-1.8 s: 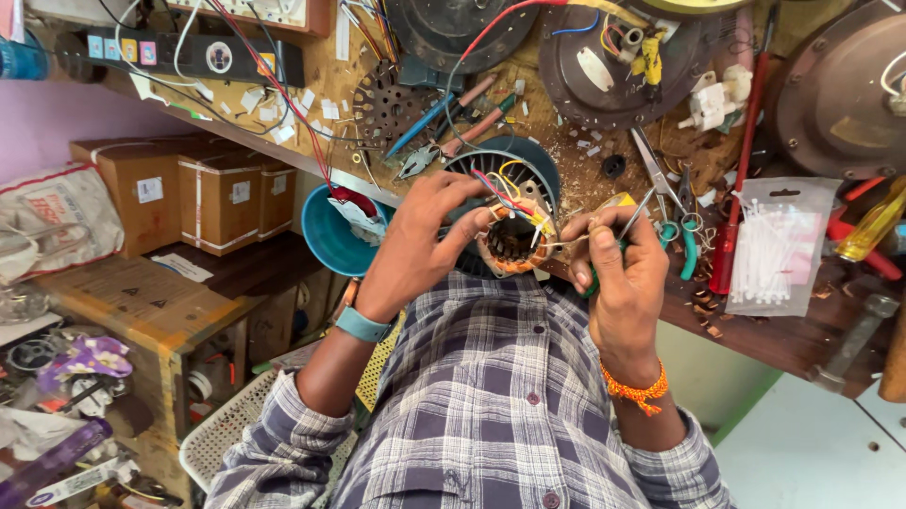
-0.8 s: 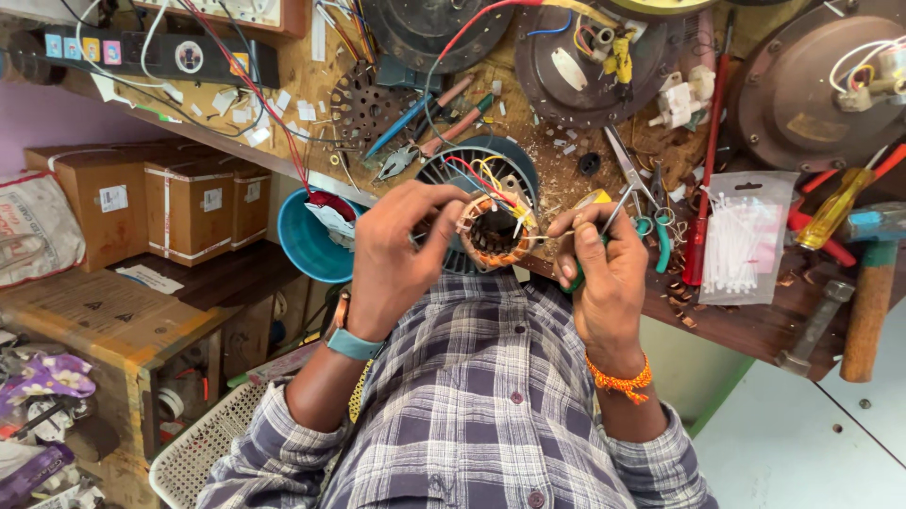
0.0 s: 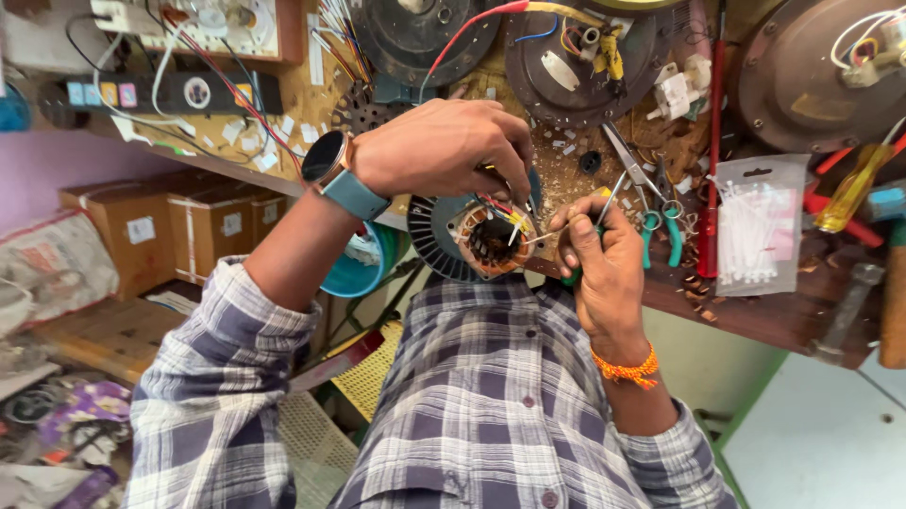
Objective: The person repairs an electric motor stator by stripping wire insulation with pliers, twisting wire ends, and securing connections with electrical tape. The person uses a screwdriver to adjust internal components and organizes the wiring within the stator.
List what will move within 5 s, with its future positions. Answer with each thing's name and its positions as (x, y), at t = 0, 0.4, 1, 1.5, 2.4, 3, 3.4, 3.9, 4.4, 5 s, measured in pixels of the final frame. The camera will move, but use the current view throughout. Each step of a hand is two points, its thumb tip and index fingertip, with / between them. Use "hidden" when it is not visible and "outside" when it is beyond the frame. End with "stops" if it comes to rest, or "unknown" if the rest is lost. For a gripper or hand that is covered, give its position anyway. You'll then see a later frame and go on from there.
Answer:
copper-wound motor stator with lead wires: (495, 239) (496, 248) (508, 246) (507, 228) (507, 228) (507, 228) (507, 228) (488, 224) (493, 226) (506, 220)
green-handled screwdriver: (599, 226) (597, 230) (610, 229) (620, 234) (622, 280) (626, 238) (612, 244) (587, 220) (584, 242) (574, 235)
left hand: (501, 206)/(522, 201) (503, 211)/(519, 212) (533, 218)/(533, 199) (543, 163)/(532, 143) (385, 244)/(383, 239) (374, 248)/(369, 246) (410, 257)/(404, 249) (453, 256)/(440, 245) (470, 258)/(454, 230) (499, 252)/(459, 210)
right hand: (581, 217)/(573, 218) (576, 223)/(567, 222) (599, 226)/(587, 226) (612, 227)/(605, 225) (612, 276)/(633, 253) (606, 225)/(628, 217) (591, 228)/(614, 227) (577, 218)/(586, 210) (566, 234)/(580, 225) (554, 236)/(557, 216)

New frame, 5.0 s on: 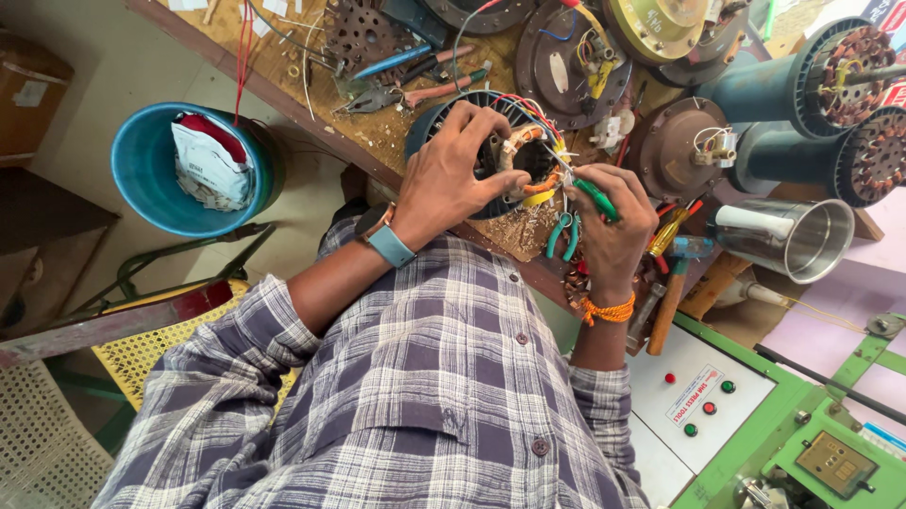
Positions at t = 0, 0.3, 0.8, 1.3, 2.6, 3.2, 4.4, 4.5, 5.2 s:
green-handled screwdriver: (586, 188) (582, 186) (579, 191) (576, 173) (582, 194) (576, 176) (625, 179) (623, 192) (543, 225)
left hand: (524, 182)/(502, 134) (522, 177)/(499, 134) (524, 178)/(497, 136) (522, 177)/(493, 137) (523, 173)/(497, 132) (525, 173)/(501, 131) (524, 162)/(513, 139) (529, 152)/(543, 138) (540, 116)/(537, 102)
right hand: (566, 185)/(582, 169) (568, 188)/(578, 172) (566, 183)/(577, 168) (565, 178)/(573, 161) (566, 195)/(579, 177) (569, 184)/(579, 161) (646, 188)/(630, 170) (655, 192)/(632, 184) (544, 224)/(550, 219)

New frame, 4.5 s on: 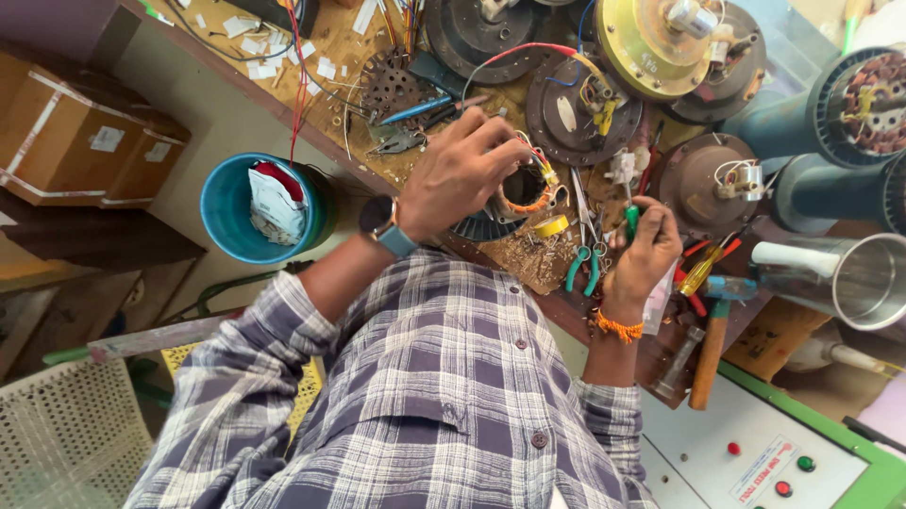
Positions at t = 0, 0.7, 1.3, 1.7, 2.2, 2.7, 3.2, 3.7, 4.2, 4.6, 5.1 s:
copper-wound motor stator with lead wires: (527, 187) (528, 186) (533, 194) (540, 198) (534, 189) (553, 175) (553, 179) (544, 192) (546, 189) (544, 201) (552, 195)
green-handled screwdriver: (631, 213) (563, 254) (545, 263) stops
left hand: (515, 170)/(526, 156) (532, 141)/(530, 130) (534, 129)/(541, 120) (530, 148)/(546, 131) (545, 141)/(561, 121) (573, 124)/(582, 115) (539, 93)/(540, 91) (526, 193)/(518, 178) (528, 202)/(519, 192) (531, 143)/(521, 139) (534, 176)/(542, 162)
right hand: (655, 209)/(634, 203) (560, 250)/(566, 246) (617, 223)/(608, 219) (613, 209)/(605, 208) (555, 199)/(562, 181) (551, 196)/(574, 177) (560, 196)/(574, 182) (548, 196)/(562, 194) (559, 194)/(562, 195) (556, 212)/(568, 206) (553, 192)/(558, 191)

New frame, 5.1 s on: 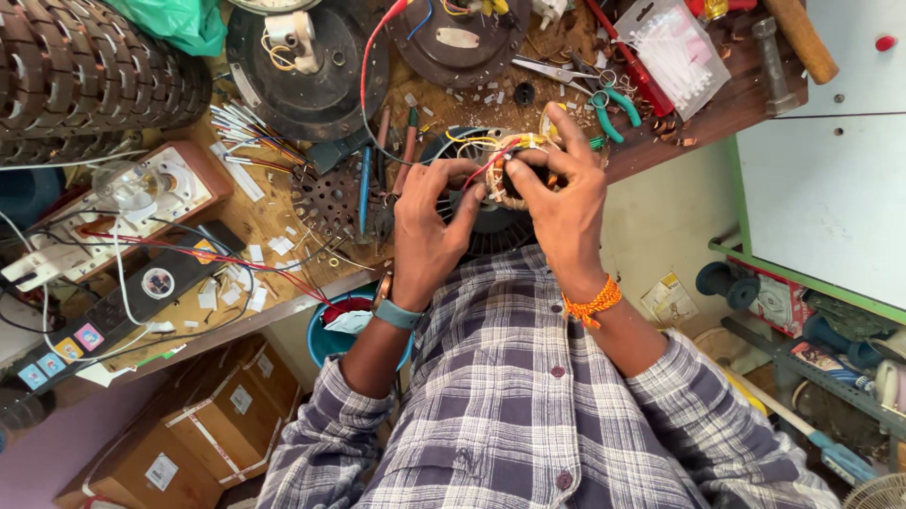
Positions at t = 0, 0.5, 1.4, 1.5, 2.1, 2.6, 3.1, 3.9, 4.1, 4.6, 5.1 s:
copper-wound motor stator with lead wires: (515, 175) (509, 170) (510, 162) (510, 165) (508, 166) (499, 172) (488, 168) (473, 143) (465, 141) (480, 153) (480, 188)
left hand: (481, 188)/(474, 170) (459, 151)/(451, 136) (471, 157)/(457, 129) (471, 159)/(453, 114) (484, 149)/(487, 120) (449, 143)/(431, 95) (441, 151)/(432, 137) (460, 171)/(436, 142) (475, 176)/(442, 138) (467, 163)/(432, 132) (483, 198)/(447, 118)
right hand: (514, 166)/(519, 154) (531, 155)/(530, 152) (518, 153)/(528, 154) (520, 156)/(529, 155) (509, 162)/(519, 140) (524, 154)/(533, 151) (511, 162)/(525, 143) (478, 141)/(487, 120) (475, 128)/(483, 115) (526, 136)/(533, 125) (539, 167)/(518, 161)

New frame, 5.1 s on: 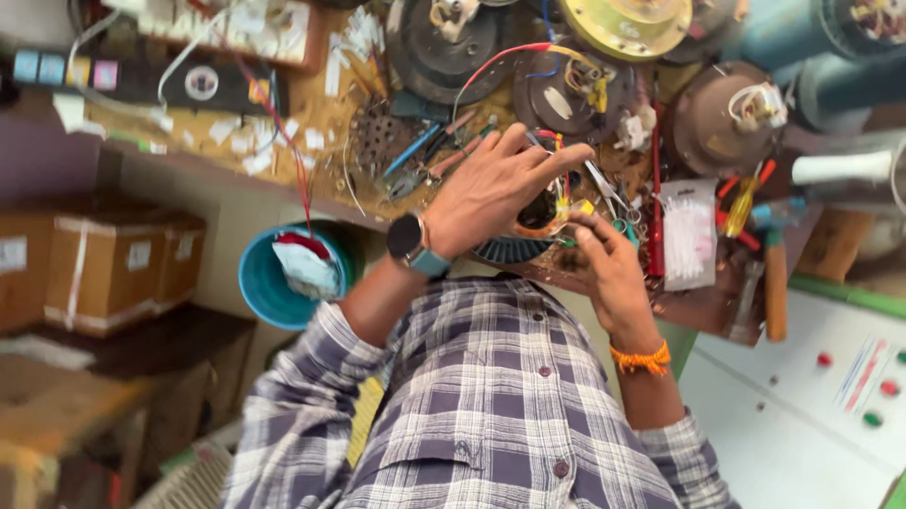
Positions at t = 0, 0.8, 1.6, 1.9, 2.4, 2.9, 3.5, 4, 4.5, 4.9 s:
copper-wound motor stator with lead wires: (541, 212) (520, 196) (541, 209) (532, 206) (525, 208) (522, 208) (516, 203) (518, 209) (520, 204) (539, 195)
left hand: (547, 218)/(583, 142) (532, 209)/(525, 197) (523, 219)/(523, 206) (537, 221)/(532, 202) (542, 219)/(536, 210) (539, 226)/(530, 222) (528, 217)/(518, 209) (516, 208)/(516, 198) (522, 211)/(512, 203) (563, 195)/(541, 178)
right hand: (582, 227)/(567, 216) (606, 235)/(595, 233) (647, 199)/(629, 204) (629, 210)/(617, 214) (638, 203)/(621, 208) (659, 197)/(634, 203) (547, 223)/(532, 195) (536, 213)/(535, 199) (559, 208)/(570, 203) (556, 223)/(562, 222)

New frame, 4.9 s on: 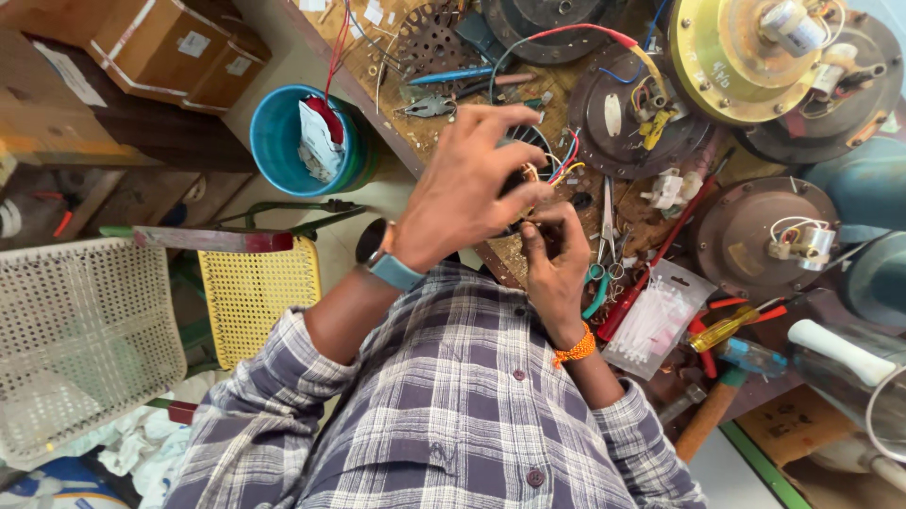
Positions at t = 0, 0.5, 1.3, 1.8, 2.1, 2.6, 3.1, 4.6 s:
copper-wound motor stator with lead wires: (524, 187) (538, 183) (514, 183) (518, 183) (512, 190) (505, 188) (503, 195) (515, 179)
left hand: (541, 197)/(532, 168) (542, 194)/(541, 175) (531, 200)/(543, 177) (504, 185)/(546, 177) (507, 182)/(545, 191) (515, 201)/(533, 196) (520, 202)/(540, 190) (494, 203)/(510, 193)
right hand: (526, 225)/(533, 227) (523, 217)/(525, 221) (521, 206)/(520, 212) (536, 197)/(540, 197) (533, 187)/(536, 169) (527, 190)/(536, 181) (536, 190)/(546, 188) (539, 191)/(553, 185)

